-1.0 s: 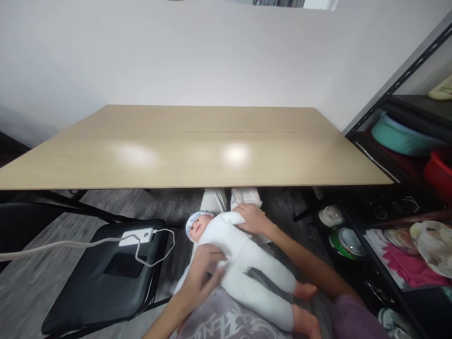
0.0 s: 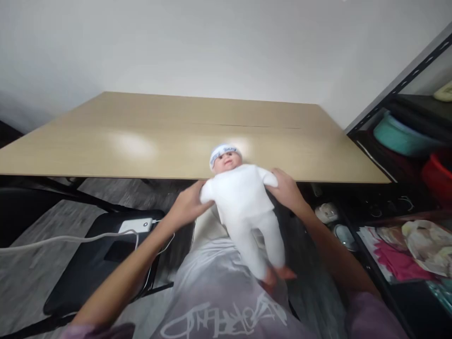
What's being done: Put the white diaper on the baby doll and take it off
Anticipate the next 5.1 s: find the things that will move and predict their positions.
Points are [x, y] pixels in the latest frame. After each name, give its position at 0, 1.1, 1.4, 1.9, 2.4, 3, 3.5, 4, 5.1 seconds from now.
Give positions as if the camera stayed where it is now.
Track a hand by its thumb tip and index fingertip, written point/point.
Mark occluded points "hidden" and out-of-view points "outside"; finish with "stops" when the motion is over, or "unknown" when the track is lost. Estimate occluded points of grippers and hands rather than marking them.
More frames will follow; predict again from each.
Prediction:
baby doll in white outfit: [244, 205] [233, 138] [232, 129] [232, 122] [232, 120] [232, 115] stops
white diaper: [244, 195] [244, 195] [244, 195] [244, 195] [244, 195] [244, 195] [249, 215] [250, 210] [239, 191]
left hand: [213, 201]/[209, 186] [213, 133]/[202, 127] [212, 124]/[203, 120] [212, 118]/[204, 116] [206, 123]/[200, 117] [219, 195]/[221, 194] [245, 203]/[245, 213] [241, 209]/[243, 209] [241, 196]/[241, 192]
right hand: [265, 183]/[264, 178] [254, 134]/[258, 129] [251, 125]/[255, 123] [251, 120]/[254, 116] [253, 124]/[259, 114] [264, 188]/[263, 180] [255, 206]/[258, 209] [257, 211]/[258, 197] [235, 173]/[230, 160]

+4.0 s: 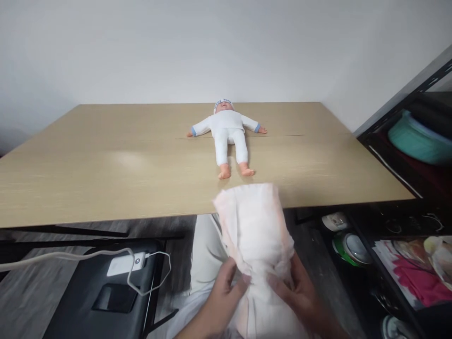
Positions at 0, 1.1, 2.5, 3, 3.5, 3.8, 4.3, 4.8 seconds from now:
baby doll in white outfit: [227, 128] [227, 128] [224, 123] [220, 111] [217, 115] [222, 120] [222, 128] [221, 127]
white diaper: [258, 259] [242, 225] [242, 216] [229, 165] [227, 162] stops
left hand: [248, 270]/[249, 257] [245, 238]/[244, 227] [242, 149]/[248, 144] [232, 110]/[233, 101] [234, 120]/[235, 111] [229, 144]/[233, 132] [202, 167]/[214, 158] [198, 164]/[214, 160]
right hand: [268, 273]/[267, 241] [236, 206]/[229, 189] [231, 185]/[224, 173] [217, 143]/[216, 139] unknown

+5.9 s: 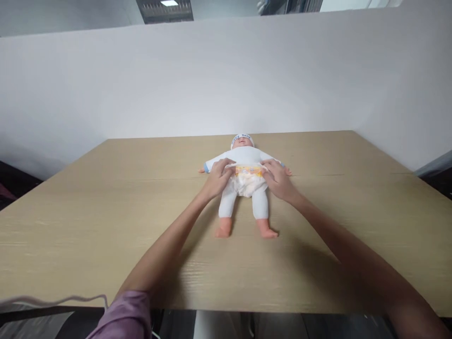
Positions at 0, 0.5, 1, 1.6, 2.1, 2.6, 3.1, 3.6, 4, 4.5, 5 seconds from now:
white diaper: [246, 181] [242, 177] [247, 187] [249, 189] [251, 190] [250, 192] [245, 191] [245, 191] [249, 192] stops
left hand: [232, 172]/[234, 172] [235, 162]/[234, 164] [226, 174]/[230, 167] [269, 186]/[266, 178] [270, 190]/[265, 176] [252, 189]/[250, 174] [219, 191]/[214, 189] [218, 184]/[211, 191] [240, 173]/[237, 183] [237, 175]/[229, 174] [248, 221]/[245, 218]
right hand: [262, 173]/[258, 173] [253, 161]/[252, 165] [273, 178]/[274, 179] [275, 187]/[283, 190] [275, 172]/[280, 179] [258, 190]/[254, 178] [233, 183]/[233, 182] [231, 185]/[233, 180] [234, 182]/[232, 174] [243, 175]/[236, 170] [259, 215]/[260, 217]

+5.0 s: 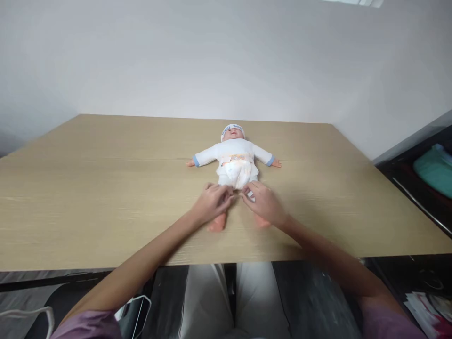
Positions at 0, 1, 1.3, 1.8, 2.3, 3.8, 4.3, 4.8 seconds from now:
baby doll in white outfit: [235, 155] [235, 155] [235, 155] [235, 155] [235, 155] [233, 157] [296, 301] outside
left hand: [233, 196]/[231, 195] [234, 185]/[230, 186] [234, 184]/[232, 185] [232, 181]/[221, 176] [233, 180]/[228, 183] [213, 157]/[206, 153] [236, 332]/[230, 302] outside
right hand: [243, 192]/[244, 193] [238, 193]/[240, 185] [239, 190]/[243, 184] [243, 184]/[249, 178] [242, 184]/[246, 187] [255, 153]/[258, 151] [295, 241]/[287, 225] [276, 308]/[266, 295]

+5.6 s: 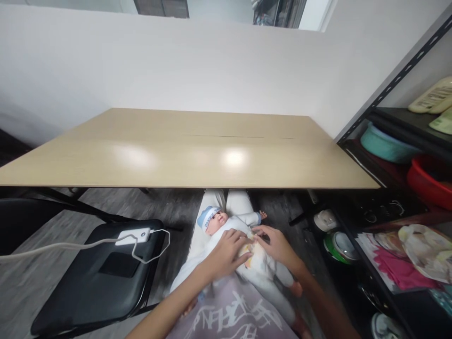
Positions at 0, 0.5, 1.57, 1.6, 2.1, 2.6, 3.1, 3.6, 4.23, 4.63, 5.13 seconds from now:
baby doll in white outfit: [239, 247] [238, 245] [234, 246] [234, 246] [227, 244] [229, 249] [229, 249] [231, 260] [241, 191] [239, 172] [233, 146]
white diaper: [258, 259] [257, 263] [282, 293] [281, 293] [258, 228] [241, 204] [246, 234] stops
left hand: [251, 256]/[253, 245] [249, 260]/[246, 258] [272, 263]/[276, 246] [271, 262]/[276, 246] [258, 263]/[266, 252] [258, 277]/[266, 261] [257, 276]/[274, 264] [195, 265]/[185, 253] [215, 184]/[208, 179] [210, 167]/[204, 162] [210, 142]/[205, 138]
right hand: [255, 236]/[251, 233] [249, 239]/[242, 234] [271, 284]/[274, 279] [272, 284]/[275, 278] [259, 223]/[262, 225] [253, 205]/[257, 204] [245, 223]/[239, 211] [235, 222]/[231, 212] [262, 175]/[264, 173] [260, 166]/[265, 165] [255, 146]/[255, 142]

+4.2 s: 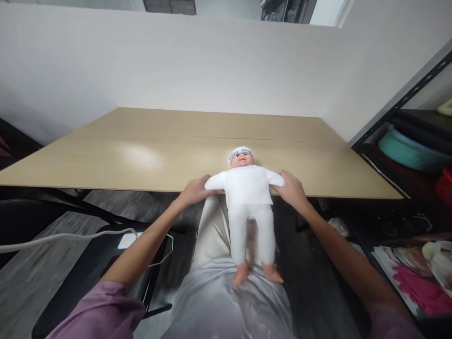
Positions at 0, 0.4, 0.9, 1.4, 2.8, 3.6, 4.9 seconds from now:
baby doll in white outfit: [249, 198] [246, 175] [240, 147] [239, 133] [240, 129] stops
white diaper: [252, 240] [252, 240] [252, 240] hidden [252, 232] [246, 218] [241, 205]
left hand: [222, 189]/[214, 184] [216, 171]/[209, 164] [216, 144]/[211, 139] [215, 134]/[211, 129] unknown
right hand: [272, 181]/[274, 178] [269, 170]/[274, 169] [263, 148]/[264, 143] [261, 136]/[263, 131] [255, 214]/[258, 221] [247, 202]/[253, 196] [238, 185]/[232, 173]

